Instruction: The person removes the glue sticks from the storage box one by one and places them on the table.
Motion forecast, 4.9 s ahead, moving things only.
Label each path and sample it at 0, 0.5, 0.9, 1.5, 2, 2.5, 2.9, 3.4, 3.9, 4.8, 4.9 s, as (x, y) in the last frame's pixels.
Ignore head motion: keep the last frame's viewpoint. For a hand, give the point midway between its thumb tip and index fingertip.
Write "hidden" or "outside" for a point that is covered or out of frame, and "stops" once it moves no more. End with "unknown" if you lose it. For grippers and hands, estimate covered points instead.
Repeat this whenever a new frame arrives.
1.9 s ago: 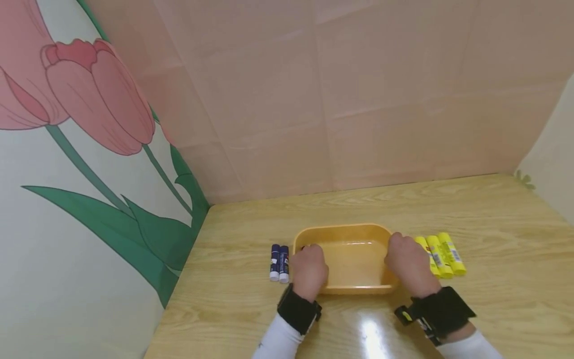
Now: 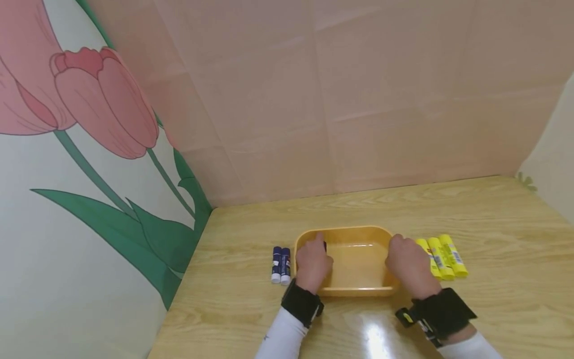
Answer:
dark blue glue stick: (325, 248) (323, 245) (319, 242) (303, 240) (290, 245) (283, 246) (271, 248) (265, 252) (263, 257) (263, 264) (264, 264)
left hand: (339, 249) (338, 242) (335, 238) (321, 233) (308, 236) (300, 236) (287, 239) (281, 242) (278, 245) (278, 251) (279, 251)

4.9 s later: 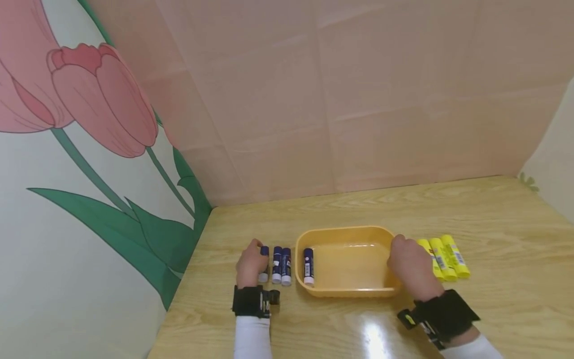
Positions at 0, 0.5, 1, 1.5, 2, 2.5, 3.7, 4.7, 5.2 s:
left hand: (279, 252) (280, 252) (278, 256) (279, 256) (280, 256) (280, 255) (287, 248) (326, 259) (335, 267)

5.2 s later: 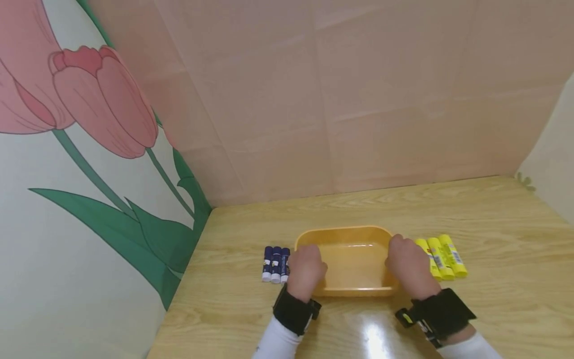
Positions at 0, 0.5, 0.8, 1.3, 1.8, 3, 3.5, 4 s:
dark blue glue stick: hidden hidden hidden hidden hidden (317, 238) (303, 236) (288, 236)
left hand: (334, 267) (332, 262) (332, 262) (334, 253) (334, 249) (331, 235) (318, 230) (303, 230)

